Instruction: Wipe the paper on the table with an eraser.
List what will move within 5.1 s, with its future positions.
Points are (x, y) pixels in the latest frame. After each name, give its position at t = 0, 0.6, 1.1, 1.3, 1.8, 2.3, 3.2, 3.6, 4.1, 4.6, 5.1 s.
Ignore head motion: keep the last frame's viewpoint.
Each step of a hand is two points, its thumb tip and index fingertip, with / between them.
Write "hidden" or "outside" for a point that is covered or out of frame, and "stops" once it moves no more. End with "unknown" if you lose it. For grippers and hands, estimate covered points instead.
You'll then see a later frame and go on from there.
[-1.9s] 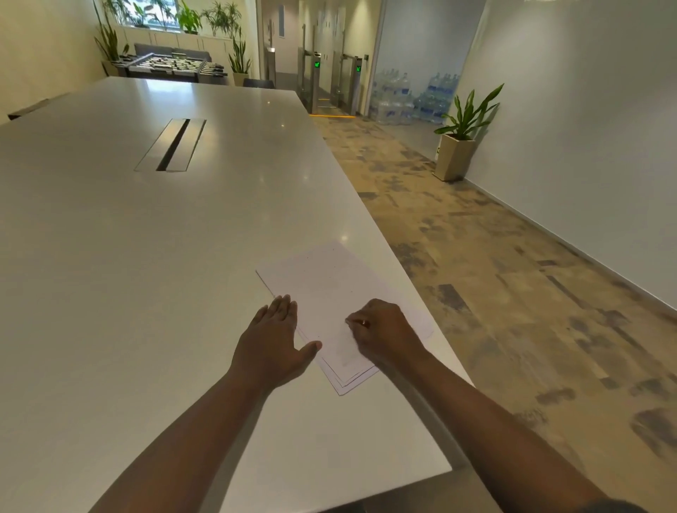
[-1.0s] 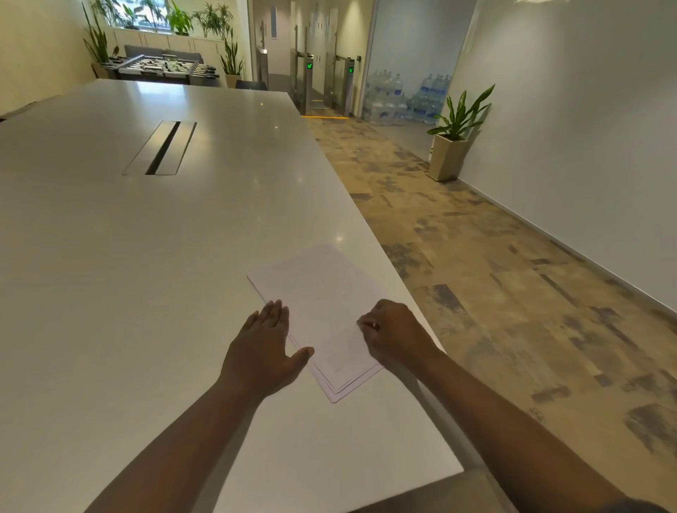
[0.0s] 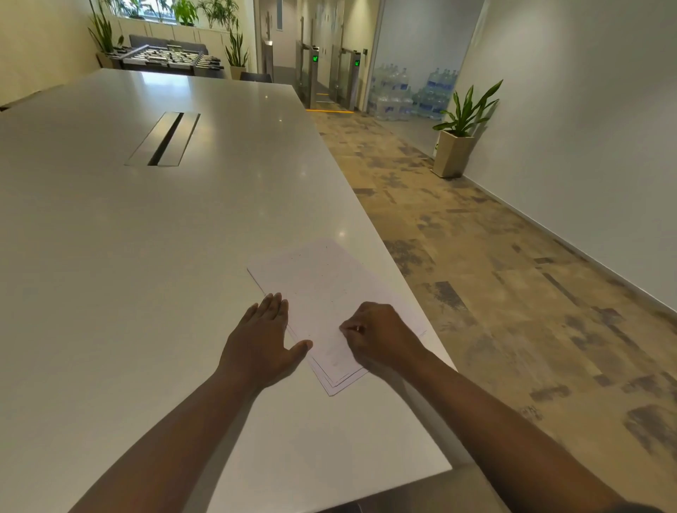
small white eraser: (344, 329) (346, 321) (328, 340) (337, 327) (340, 336) (333, 347) (342, 348) (340, 353) (351, 352) (342, 364) (346, 343)
right hand: (352, 331)/(348, 338) (355, 323)/(353, 341) (335, 341)/(327, 349) (347, 328)/(349, 348) (345, 335)/(338, 340) (336, 345)/(329, 348) (346, 344)/(341, 348) (344, 354)/(337, 355) (355, 351)/(348, 352) (345, 361)/(337, 360) (349, 345)/(344, 348)

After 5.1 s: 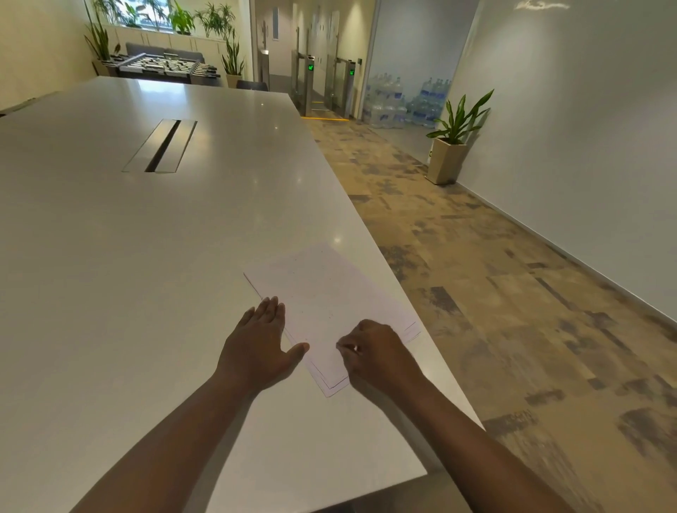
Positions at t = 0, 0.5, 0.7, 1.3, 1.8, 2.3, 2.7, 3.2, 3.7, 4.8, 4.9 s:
small white eraser: (342, 346) (336, 357) (348, 350) (358, 343) (350, 352) (397, 323) (390, 318) (396, 312) (378, 318) (387, 315) (361, 329)
left hand: (303, 341)/(279, 299) (318, 350)/(278, 297) stops
right hand: (345, 347)/(340, 351) (338, 356)/(338, 360) (359, 352)/(364, 370) (363, 343)/(374, 357) (358, 354)/(354, 369) (407, 327)/(414, 337) (400, 321)/(410, 329) (409, 319)/(415, 327) (389, 317)/(401, 326) (397, 319)/(401, 334) (367, 329)/(368, 344)

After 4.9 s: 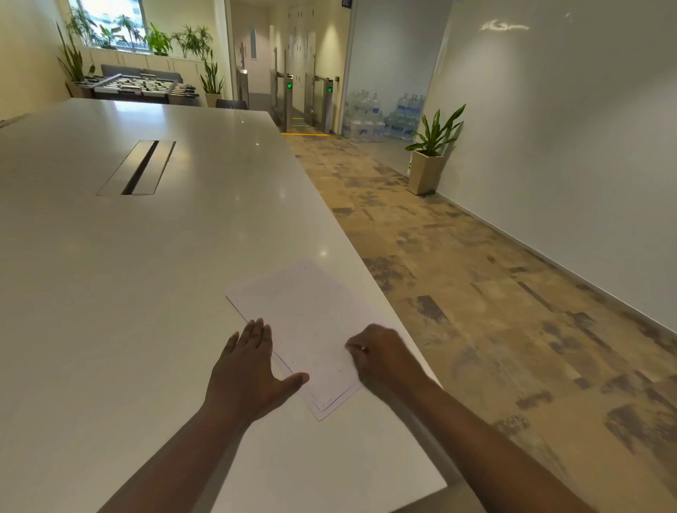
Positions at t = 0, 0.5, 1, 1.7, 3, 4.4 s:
small white eraser: (349, 347) (354, 342) (336, 344) (342, 337) (343, 329) (338, 346)
right hand: (356, 347)/(357, 362) (362, 344)/(366, 363) (345, 342)/(345, 360) (351, 337)/(353, 354) (343, 325)/(338, 334) (350, 345)/(362, 360)

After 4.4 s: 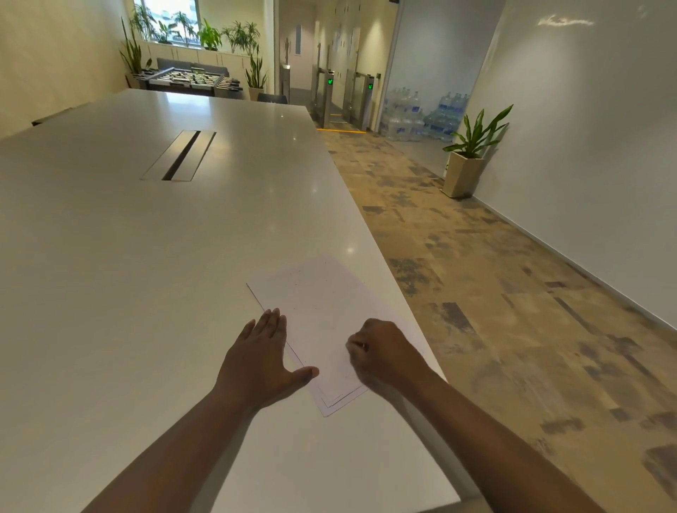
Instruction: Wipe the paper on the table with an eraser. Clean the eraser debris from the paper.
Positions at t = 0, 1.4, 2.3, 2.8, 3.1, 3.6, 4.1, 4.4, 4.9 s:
small white eraser: (350, 345) (375, 341) (384, 315) (382, 319) (357, 311) (351, 314) (353, 296) (363, 272) (356, 244)
left hand: (314, 365)/(280, 309) (313, 364)/(279, 309) (312, 366)/(280, 308) (288, 333)/(278, 302) (331, 313)/(334, 314) (330, 318)/(341, 310) (331, 304)/(339, 294) (283, 302)/(281, 292) (272, 312)/(257, 310)
right hand: (363, 345)/(373, 362) (386, 345)/(390, 357) (384, 313)/(387, 318) (384, 320)/(386, 319) (366, 306)/(355, 300) (359, 314)/(353, 308) (354, 295)/(351, 292) (369, 274)/(367, 272) (355, 242)/(360, 248)

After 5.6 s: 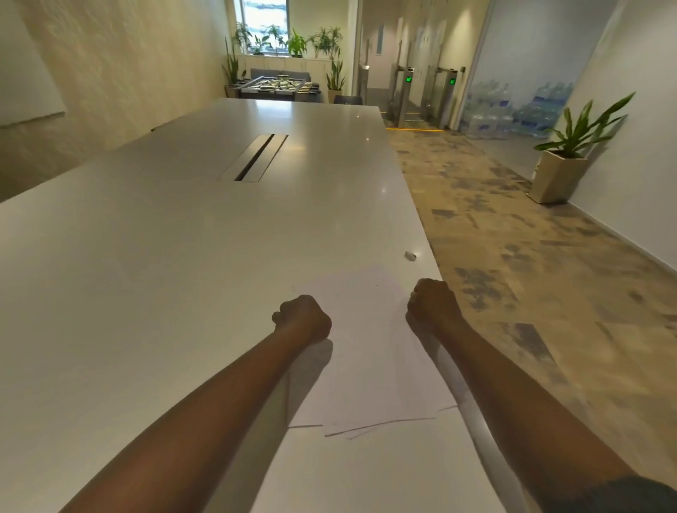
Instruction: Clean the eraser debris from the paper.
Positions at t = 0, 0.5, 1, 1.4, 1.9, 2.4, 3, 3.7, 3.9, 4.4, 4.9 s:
stack of white paper sheets: (364, 345) (370, 357) (359, 358) (365, 360) stops
left hand: (309, 319)/(311, 319) (324, 321)/(324, 327) (307, 349)/(308, 331) (298, 364)/(309, 325) (299, 352)/(310, 323) (301, 354)/(309, 323) (304, 357)/(309, 324) stops
right hand: (420, 302)/(420, 306) (432, 354)/(435, 354) (408, 346)/(411, 333) (314, 369)/(317, 339) (316, 368)/(332, 334) (330, 369)/(337, 334) (352, 351)/(369, 325) (300, 380)/(328, 336) (362, 368)/(390, 334) (367, 383)/(390, 344) (331, 388)/(351, 353)

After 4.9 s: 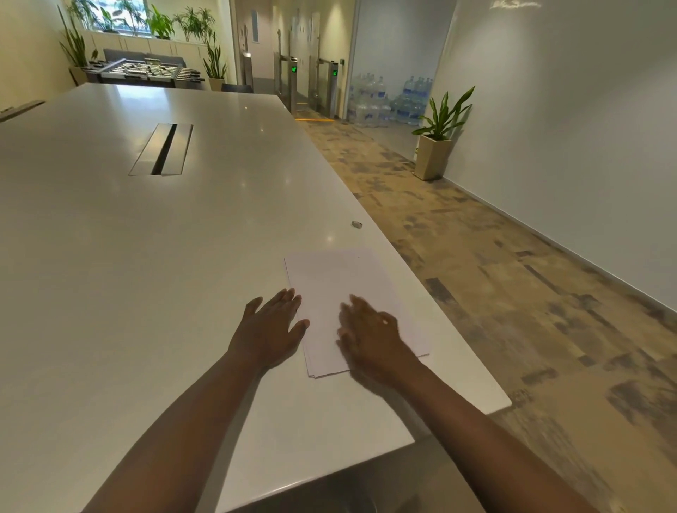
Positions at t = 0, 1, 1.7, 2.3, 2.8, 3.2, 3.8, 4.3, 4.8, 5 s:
left hand: (303, 318)/(297, 293) (303, 318)/(296, 291) (306, 316)/(296, 289) (302, 314)/(297, 289) (299, 310)/(289, 280) (304, 296)/(297, 270) stops
right hand: (340, 329)/(343, 303) (356, 316)/(374, 291) (313, 300)/(322, 276) (297, 302)/(299, 280) (343, 282)/(358, 263) (345, 283)/(358, 263) (332, 269)/(343, 252) (307, 273)/(311, 255) (312, 271)/(318, 252) (318, 283)/(321, 261)

